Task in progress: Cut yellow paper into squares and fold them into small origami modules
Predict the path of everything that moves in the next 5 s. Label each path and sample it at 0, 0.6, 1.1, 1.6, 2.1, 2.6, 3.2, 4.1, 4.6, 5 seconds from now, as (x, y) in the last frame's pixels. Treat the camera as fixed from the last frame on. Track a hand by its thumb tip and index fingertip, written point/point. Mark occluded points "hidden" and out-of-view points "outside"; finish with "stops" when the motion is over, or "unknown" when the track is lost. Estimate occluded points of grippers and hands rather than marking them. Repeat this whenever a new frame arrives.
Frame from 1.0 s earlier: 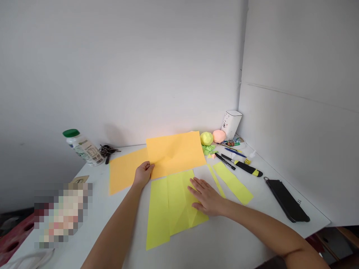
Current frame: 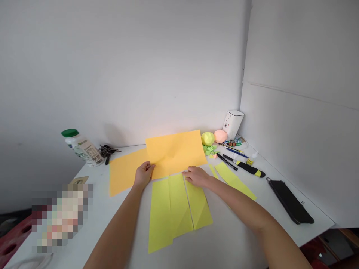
creased yellow paper strip: (198, 200) (198, 201) (196, 198) (196, 198) (196, 198) (198, 198) (203, 194) (201, 193) (199, 202) (199, 200)
right hand: (187, 177)/(183, 176) (186, 177)/(182, 176) (171, 183)/(167, 181) (178, 249)/(169, 239) (196, 235)/(188, 227) (205, 227)/(198, 220) (171, 248)/(168, 214) (186, 199)/(188, 181) (197, 244)/(189, 231) (197, 243)/(189, 221)

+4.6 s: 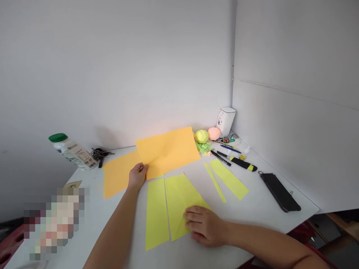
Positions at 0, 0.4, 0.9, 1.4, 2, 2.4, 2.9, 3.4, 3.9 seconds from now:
right hand: (192, 238)/(185, 226) (192, 236)/(184, 217) (192, 236)/(184, 217) (192, 236)/(184, 217) (192, 236)/(184, 217) (192, 235)/(184, 216) (192, 236)/(184, 216) (194, 235)/(186, 216) (199, 208)/(190, 202)

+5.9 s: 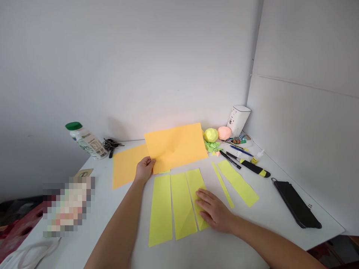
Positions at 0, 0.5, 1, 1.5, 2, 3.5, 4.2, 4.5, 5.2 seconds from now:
yellow paper strip: (238, 182) (238, 182) (238, 182) (238, 182) (238, 182) (238, 182) (238, 182) (238, 182) (247, 184)
right hand: (202, 213)/(195, 202) (201, 217)/(195, 203) (202, 218)/(194, 203) (202, 219)/(194, 203) (191, 237)/(183, 209) (147, 227)/(153, 197) (189, 194)/(193, 177) (194, 185)/(195, 174) (234, 175)/(232, 164)

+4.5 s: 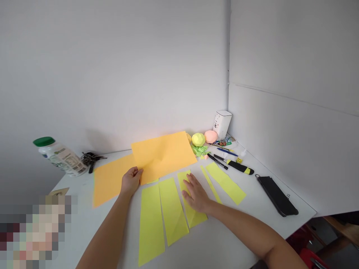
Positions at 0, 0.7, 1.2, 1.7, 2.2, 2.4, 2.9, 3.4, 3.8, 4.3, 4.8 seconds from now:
orange paper sheet: (164, 157) (164, 158) (164, 156) (164, 156) (165, 157) (164, 158) (165, 158) (160, 157) (159, 164) stops
long yellow paper strip: (151, 221) (151, 221) (151, 221) (153, 223) (158, 222) stops
yellow paper strip: (225, 183) (234, 182) stops
left hand: (144, 170)/(142, 171) (143, 170)/(142, 170) (144, 170)/(142, 170) (143, 169)/(143, 168) (142, 170)/(143, 169) (142, 171)/(142, 170) (143, 171)/(142, 170) (137, 171)/(134, 167) (144, 174)/(144, 169) (145, 173)/(146, 174) (147, 175)/(144, 171)
right hand: (183, 190)/(184, 179) (221, 176)/(219, 165) (204, 177)/(205, 168) (163, 234)/(157, 211) unknown

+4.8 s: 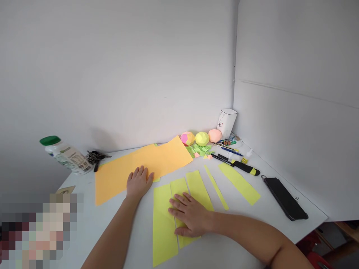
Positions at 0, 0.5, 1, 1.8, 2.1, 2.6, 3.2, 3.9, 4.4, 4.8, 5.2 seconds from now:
left hand: (151, 174)/(148, 169) (151, 174)/(146, 169) (151, 174)/(148, 169) (170, 233)/(172, 204) (173, 230)/(173, 201) (172, 227)/(178, 205) (174, 234)/(177, 205) (176, 213)/(175, 188) (175, 209)/(173, 187) (144, 196)/(150, 187) (151, 207)/(154, 193)
right hand: (175, 234)/(168, 210) (175, 234)/(168, 210) (175, 233)/(168, 210) (205, 232)/(197, 207) unknown

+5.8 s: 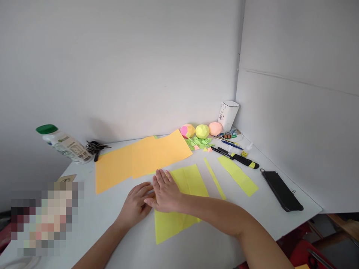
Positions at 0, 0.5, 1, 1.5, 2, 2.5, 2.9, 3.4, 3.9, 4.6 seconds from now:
left hand: (151, 199)/(158, 194) (152, 197)/(158, 194) (151, 197)/(157, 193) (152, 196)/(157, 192) (152, 194)/(154, 184) (152, 195)/(154, 184) (156, 200)/(159, 183) (156, 202)/(160, 184) (164, 204)/(169, 185) (173, 214)/(181, 196)
right hand: (144, 200)/(154, 177) (151, 192)/(163, 171) (173, 181)/(180, 164) (189, 181)/(192, 166) (195, 177)/(194, 168) (194, 178)/(193, 168) (194, 178)/(193, 168) (194, 178)/(193, 169) (194, 178)/(193, 169) (233, 180)/(233, 169)

